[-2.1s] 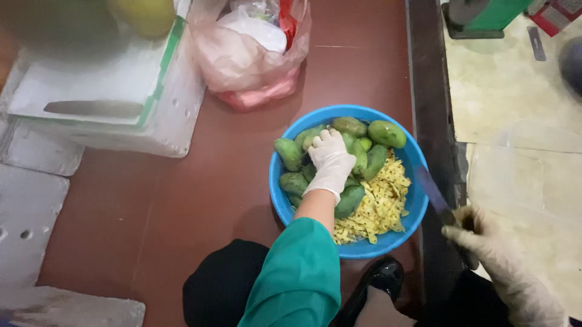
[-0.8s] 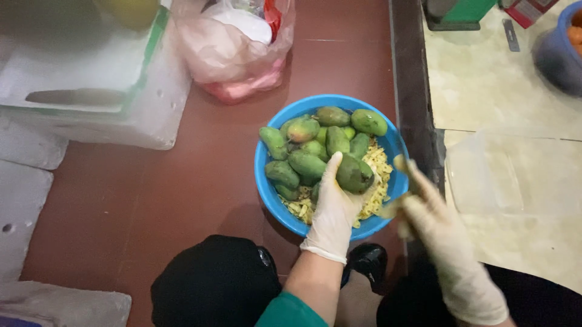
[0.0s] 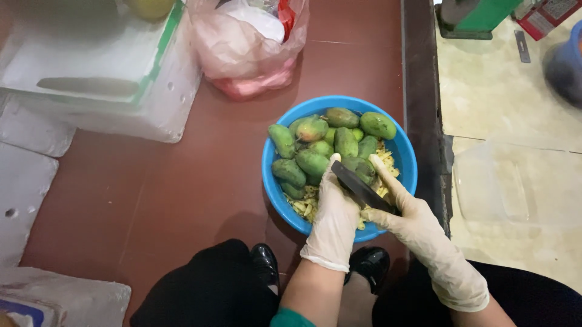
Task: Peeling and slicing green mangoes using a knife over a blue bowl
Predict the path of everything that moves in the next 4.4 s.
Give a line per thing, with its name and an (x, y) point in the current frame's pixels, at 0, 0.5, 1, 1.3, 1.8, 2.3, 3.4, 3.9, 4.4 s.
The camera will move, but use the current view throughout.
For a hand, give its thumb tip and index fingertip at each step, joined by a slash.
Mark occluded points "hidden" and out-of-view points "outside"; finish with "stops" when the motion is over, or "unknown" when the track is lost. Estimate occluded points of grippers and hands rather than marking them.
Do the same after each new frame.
dark-bladed knife: (371, 197) (366, 192) (365, 180) (367, 186) (366, 176) (375, 174) (366, 195) (359, 185) (365, 189)
green mango: (357, 173) (358, 175) (356, 177) (352, 176) (346, 173) (353, 174) (345, 169) stops
left hand: (335, 147)/(349, 156) (334, 162)/(348, 160) (332, 159)/(349, 157) (333, 160)/(346, 162) (331, 149)/(338, 154) (341, 144)/(346, 155) (333, 144)/(340, 157) (338, 144)/(347, 151) (330, 142)/(339, 151)
right hand: (358, 214)/(370, 160) (359, 209)/(374, 165) (355, 194)/(371, 163) (355, 204)/(368, 160) (362, 195)/(367, 161) (379, 187)/(378, 170) (361, 210)/(367, 165) (355, 197)/(368, 154) (357, 197)/(368, 160)

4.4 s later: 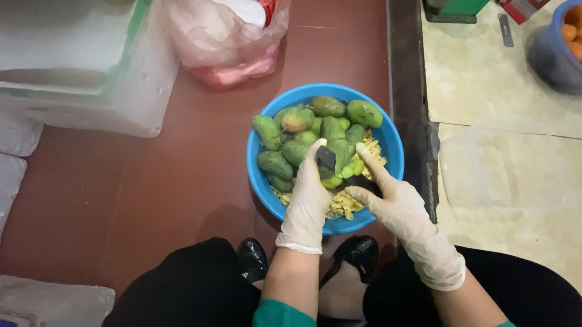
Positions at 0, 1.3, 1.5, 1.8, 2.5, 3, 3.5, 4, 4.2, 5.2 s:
dark-bladed knife: (355, 181) (350, 162) (348, 148) (366, 182) (362, 207) (361, 191) (360, 173) (363, 172) (364, 172) (373, 174)
green mango: (336, 163) (335, 166) (339, 170) (344, 172) (338, 167) (347, 170) (350, 174) (347, 171) (348, 172) (339, 166)
left hand: (319, 135)/(328, 143) (322, 139)/(325, 135) (327, 146)/(327, 137) (342, 156)/(340, 144) (320, 154)/(332, 155) (334, 150)/(340, 157) (354, 197)/(348, 160) (339, 165)/(347, 153) (337, 158)/(346, 148) (345, 189)/(327, 148)
right hand: (347, 190)/(357, 152) (349, 173)/(357, 148) (350, 161)/(354, 141) (362, 149)/(354, 153) (364, 227)/(372, 182) (353, 203)/(364, 164) (355, 187)/(366, 154) (357, 185)/(367, 154) (356, 182)/(366, 153) (365, 194)/(380, 152)

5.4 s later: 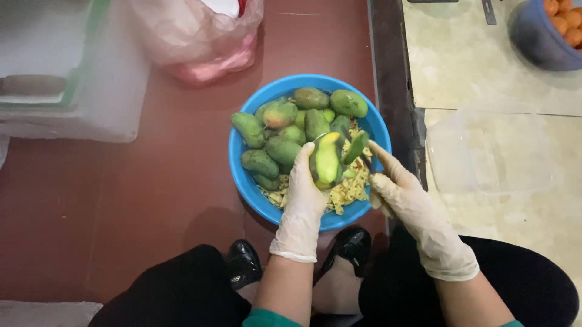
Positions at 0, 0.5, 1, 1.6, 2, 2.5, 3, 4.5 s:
dark-bladed knife: (366, 162) (358, 170) (376, 170) (359, 201) (358, 195) (352, 186) (349, 181) (363, 182)
green mango: (327, 160) (328, 163) (343, 170) (326, 162) (330, 163) (335, 163) (334, 164) (341, 167)
left hand: (333, 171)/(316, 145) (317, 141)/(321, 134) (325, 155)/(342, 142) (306, 150)/(331, 149) (318, 147)/(322, 157) (319, 151)/(326, 156) (315, 157)/(324, 151) (337, 141)/(340, 145)
right hand: (372, 176)/(372, 145) (353, 193)/(364, 151) (376, 151)/(367, 136) (359, 226)/(369, 174) (359, 218)/(367, 167) (345, 202)/(351, 159) (340, 199)/(348, 164) (355, 200)/(367, 150)

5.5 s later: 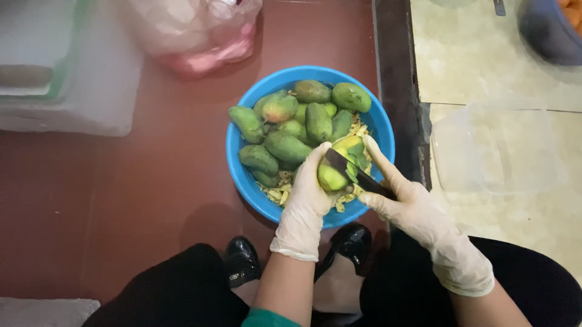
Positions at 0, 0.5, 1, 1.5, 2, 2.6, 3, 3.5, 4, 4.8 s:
dark-bladed knife: (364, 178) (359, 171) (357, 165) (364, 165) (363, 171) (368, 175) (365, 166) (365, 160) (363, 160) (371, 155)
green mango: (340, 164) (339, 167) (341, 169) (340, 167) (335, 165) (336, 166) (340, 167) (344, 172) (341, 172) (332, 174)
left hand: (329, 142)/(332, 150) (335, 139)/(338, 146) (332, 150)/(339, 151) (320, 150)/(338, 148) (326, 144)/(334, 138) (333, 141)/(339, 138) (345, 187)/(333, 145) (333, 147)/(338, 144) (334, 146)/(336, 145) (328, 151)/(337, 151)
right hand: (362, 202)/(367, 145) (357, 196)/(362, 139) (355, 184)/(363, 149) (367, 170)/(363, 148) (364, 194)/(376, 139) (366, 195)/(368, 151) (366, 188)/(369, 150) (362, 181)/(366, 139) (360, 176)/(366, 138) (364, 161)/(365, 125)

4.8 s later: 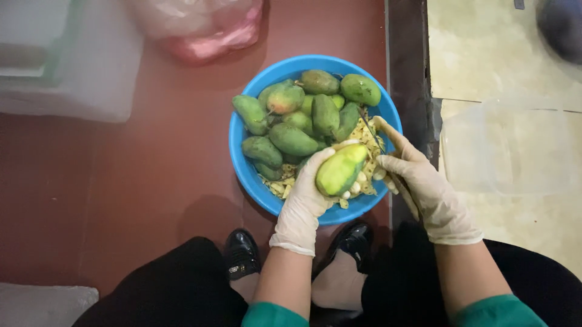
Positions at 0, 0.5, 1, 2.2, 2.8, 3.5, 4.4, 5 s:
dark-bladed knife: (382, 152) (374, 148) (368, 158) (357, 191) (360, 190) (364, 168) (372, 165) (371, 171)
green mango: (341, 170) (330, 163) (326, 159) (327, 156) (329, 157) (343, 164) (352, 165) (346, 162)
left hand: (338, 146)/(347, 146) (327, 141)/(328, 152) (322, 138)/(324, 147) (319, 138)/(321, 145) (319, 138)/(320, 150) (333, 143)/(339, 150) (370, 190)/(352, 147) (340, 143)/(342, 133)
right hand: (375, 158)/(378, 121) (377, 167)/(367, 133) (380, 156)/(381, 130) (354, 213)/(364, 161) (359, 211)/(365, 160) (359, 187)/(369, 145) (366, 180)/(372, 149) (364, 187)/(370, 149)

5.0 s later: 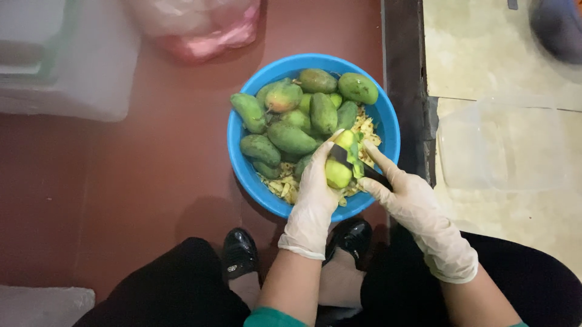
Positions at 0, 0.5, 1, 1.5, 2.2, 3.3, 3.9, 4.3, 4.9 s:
dark-bladed knife: (366, 170) (363, 159) (369, 160) (350, 145) (370, 170) (351, 170) (350, 166) (357, 161) (350, 148)
green mango: (341, 161) (346, 167) (341, 163) (342, 172) (343, 180) (330, 159) (330, 159) (335, 163) (339, 171)
left hand: (335, 142)/(337, 132) (341, 140)/(347, 147) (337, 138)/(340, 148) (342, 151)/(341, 159) (342, 157)/(346, 168) (318, 142)/(324, 147) (320, 141)/(322, 136) (331, 143)/(331, 140) (335, 147)/(338, 155)
right hand: (359, 186)/(365, 147) (360, 175)/(365, 142) (364, 178)/(371, 137) (347, 142)/(342, 147) (359, 149)/(355, 137) (350, 188)/(356, 154) (347, 181)/(351, 153) (351, 175)/(359, 147) (353, 164)/(354, 134)

